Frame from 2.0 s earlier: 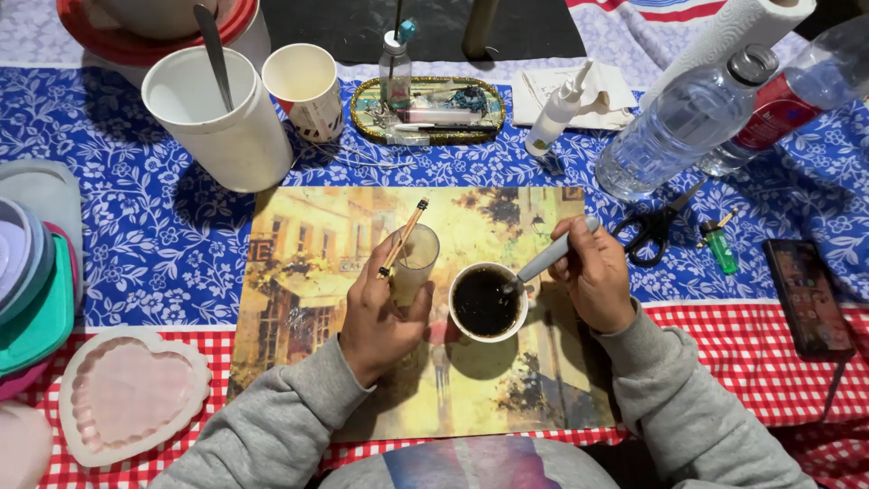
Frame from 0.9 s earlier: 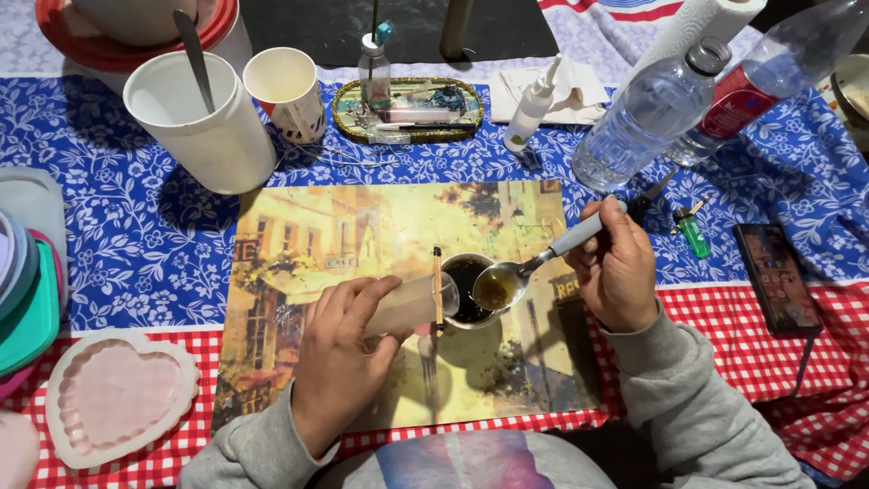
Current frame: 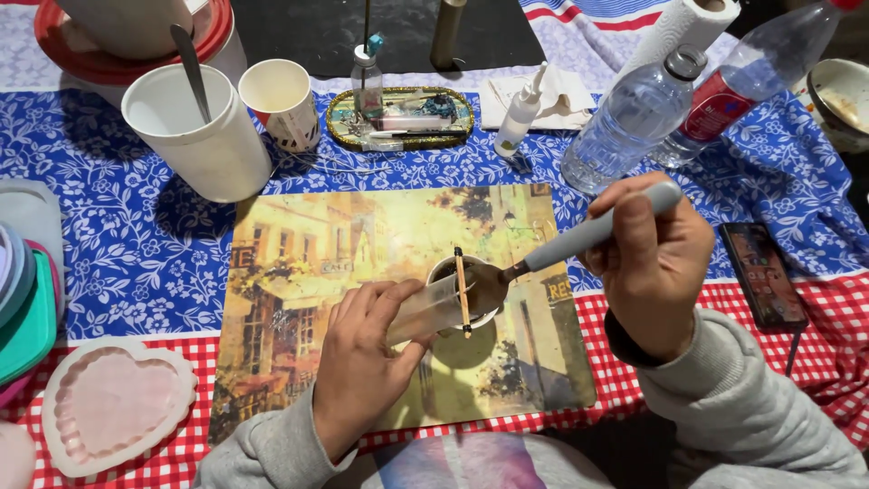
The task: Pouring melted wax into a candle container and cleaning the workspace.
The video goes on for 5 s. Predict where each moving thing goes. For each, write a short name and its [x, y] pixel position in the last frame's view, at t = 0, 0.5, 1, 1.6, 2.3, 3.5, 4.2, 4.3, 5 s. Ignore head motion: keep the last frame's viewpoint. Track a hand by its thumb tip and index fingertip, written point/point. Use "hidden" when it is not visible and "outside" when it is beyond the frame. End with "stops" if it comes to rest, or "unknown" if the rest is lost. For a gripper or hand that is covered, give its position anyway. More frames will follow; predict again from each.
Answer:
metal spoon with gray handle: [557, 249] [559, 242] [552, 244] [521, 262] [550, 250] [554, 231] [521, 266] [521, 266] [550, 254]
left hand: [426, 339]/[418, 284] [430, 338]/[420, 284] [415, 333]/[404, 275] [418, 329]/[403, 270] [409, 327]/[402, 277] [422, 334]/[411, 278] [419, 331]/[408, 273] [420, 331]/[409, 275] [409, 329]/[405, 278]
right hand: [637, 200]/[604, 218] [626, 203]/[600, 207] [643, 192]/[605, 205] [575, 226]/[549, 237] [625, 200]/[592, 217] [654, 184]/[610, 198] [574, 231]/[546, 243] [575, 230]/[548, 243] [625, 207]/[591, 223]

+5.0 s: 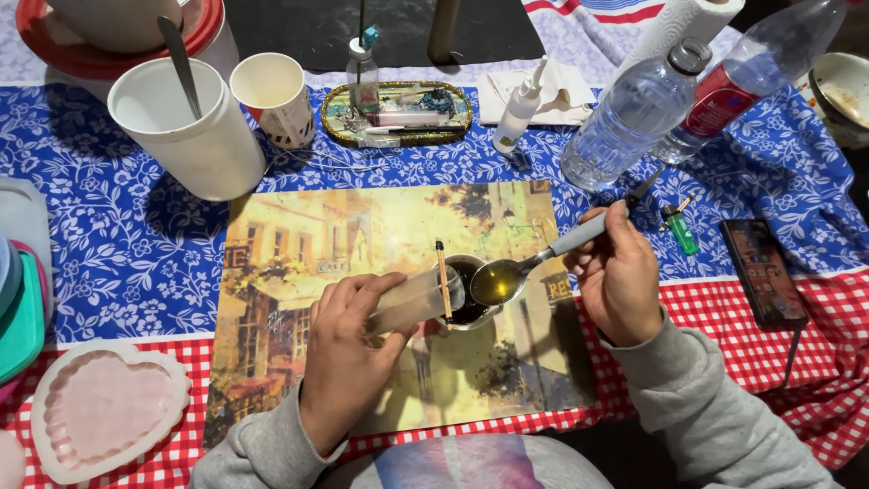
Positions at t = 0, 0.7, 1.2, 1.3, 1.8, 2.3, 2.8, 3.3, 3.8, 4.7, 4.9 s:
metal spoon with gray handle: [549, 251] [556, 251] [553, 227] [555, 232] [526, 266] [521, 265] [550, 257] [549, 243] [571, 277] [536, 267] [530, 270]
left hand: [406, 330]/[402, 278] [420, 337]/[413, 281] [425, 338]/[413, 281] [422, 338]/[410, 281] [414, 336]/[406, 278] [420, 333]/[409, 276] [410, 333]/[407, 278] [422, 336]/[415, 281] [424, 339]/[417, 283] [417, 334]/[408, 279] [417, 334]/[408, 280]
right hand: [624, 204]/[590, 221] [642, 223]/[602, 222] [650, 179]/[604, 197] [640, 190]/[601, 205] [579, 247]/[550, 248] [583, 228]/[555, 239] [627, 211]/[592, 226] [646, 188]/[602, 204] [658, 284]/[623, 249] [612, 234]/[577, 239] [588, 248]/[555, 252]

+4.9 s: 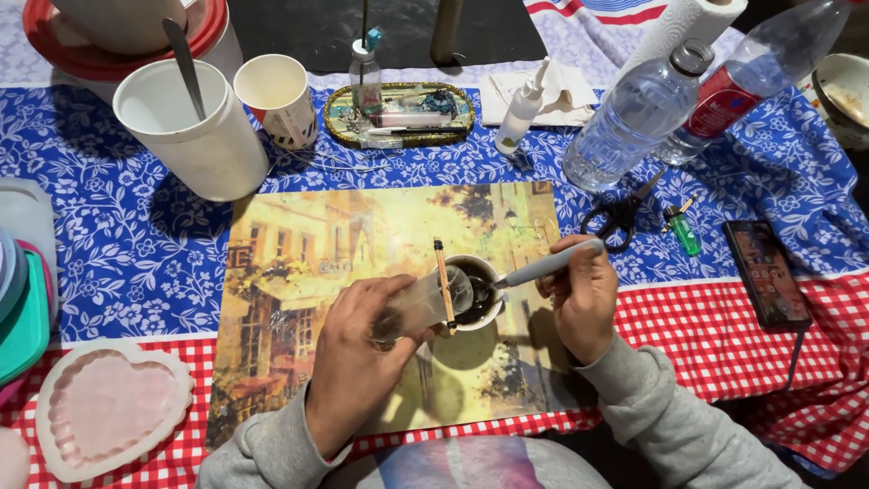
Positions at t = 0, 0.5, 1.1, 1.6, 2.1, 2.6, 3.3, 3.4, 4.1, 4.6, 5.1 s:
metal spoon with gray handle: [532, 270] [528, 268] [560, 253] [561, 251] [572, 238] [528, 270] [520, 265] [520, 265] [552, 252] [545, 242] [570, 270]
right hand: [590, 248]/[557, 252] [600, 231]/[569, 243] [650, 205]/[612, 221] [659, 213]/[610, 220] [687, 187]/[634, 200] [580, 262]/[552, 254] [574, 231]/[547, 245] [574, 231]/[547, 245] [629, 203]/[594, 222] [641, 185]/[599, 204] [673, 258]/[631, 241]

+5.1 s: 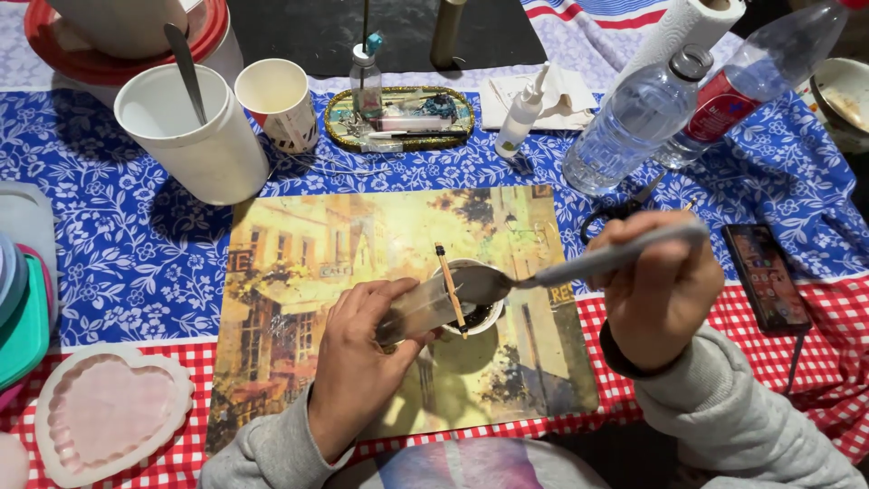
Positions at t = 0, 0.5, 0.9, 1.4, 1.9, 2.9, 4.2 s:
metal spoon with gray handle: [570, 269] [551, 267] [524, 274] [526, 268] [558, 258] [574, 255] [522, 267]
right hand: [673, 256]/[631, 240] [639, 230]/[601, 236] [566, 253]/[541, 257] [591, 230]/[562, 242] [634, 210]/[601, 227] [683, 217]/[634, 214] [580, 230]/[554, 243]

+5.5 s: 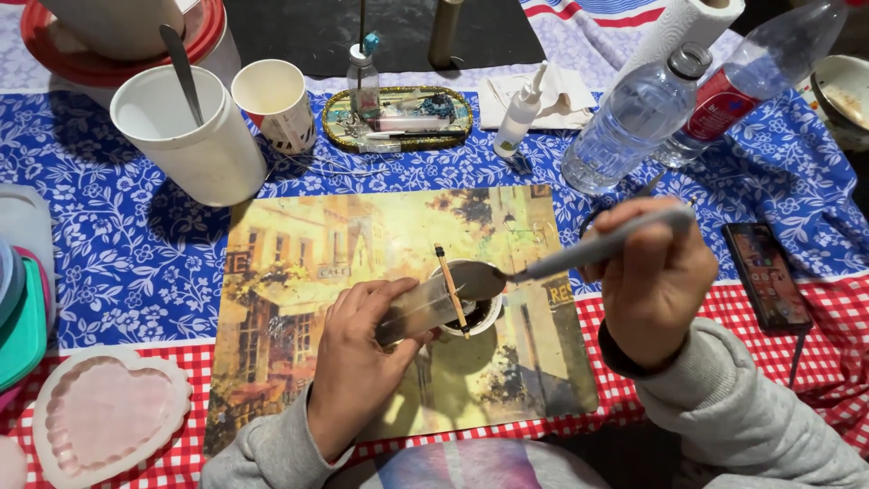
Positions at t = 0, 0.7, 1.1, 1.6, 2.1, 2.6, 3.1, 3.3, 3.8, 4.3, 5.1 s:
metal spoon with gray handle: [562, 259] [545, 268] [515, 283] [516, 267] [517, 267] [541, 261] [543, 241] [551, 245] [561, 278] [565, 249] [531, 268]
right hand: [654, 237]/[613, 229] [615, 254]/[584, 246] [540, 284]/[528, 271] [561, 231]/[535, 246] [569, 227]/[545, 243] [607, 209]/[579, 228] [627, 179]/[590, 203] [642, 187]/[602, 203] [646, 266]/[614, 240] [668, 200]/[625, 214] [576, 239]/[553, 248]

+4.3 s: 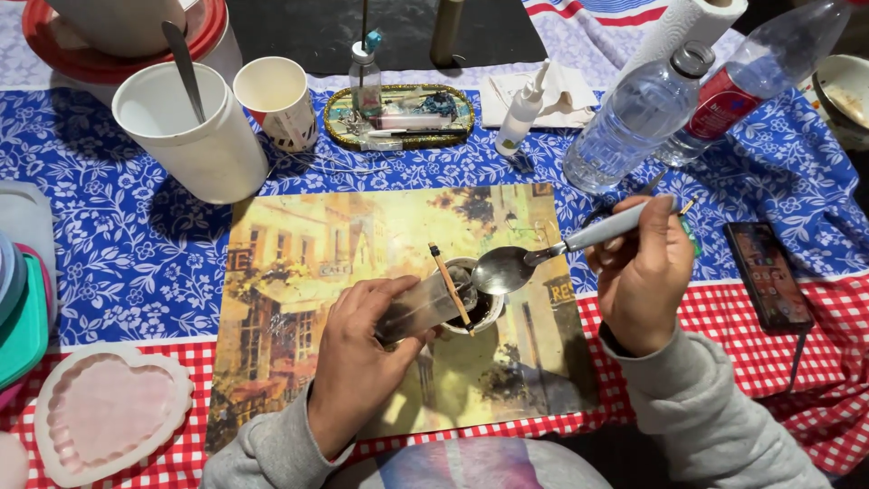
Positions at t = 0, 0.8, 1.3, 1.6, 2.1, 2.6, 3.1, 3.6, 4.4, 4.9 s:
translucent cylindrical candle mold with wooden wick holder: [424, 306] [419, 302] [411, 289] [412, 291] [406, 293] [404, 299] [396, 296] [413, 307] [413, 311] [400, 305]
metal spoon with gray handle: [566, 244] [532, 265] stops
left hand: [419, 335]/[414, 281] [427, 336]/[409, 278] [434, 329]/[408, 277] [440, 334]/[407, 278] [425, 326]/[391, 289] [422, 340]/[399, 293] [427, 346]/[390, 293] [435, 335]/[401, 294] [429, 350]/[406, 302] [432, 351]/[405, 288]
right hand: [669, 198]/[626, 212] [576, 237]/[553, 246] [601, 247]/[582, 242] [567, 373]/[541, 286] [505, 445]/[478, 293] [501, 452]/[455, 301] [494, 408]/[459, 295] [543, 407]/[475, 289] [538, 457]/[478, 326] [529, 376]/[461, 291]

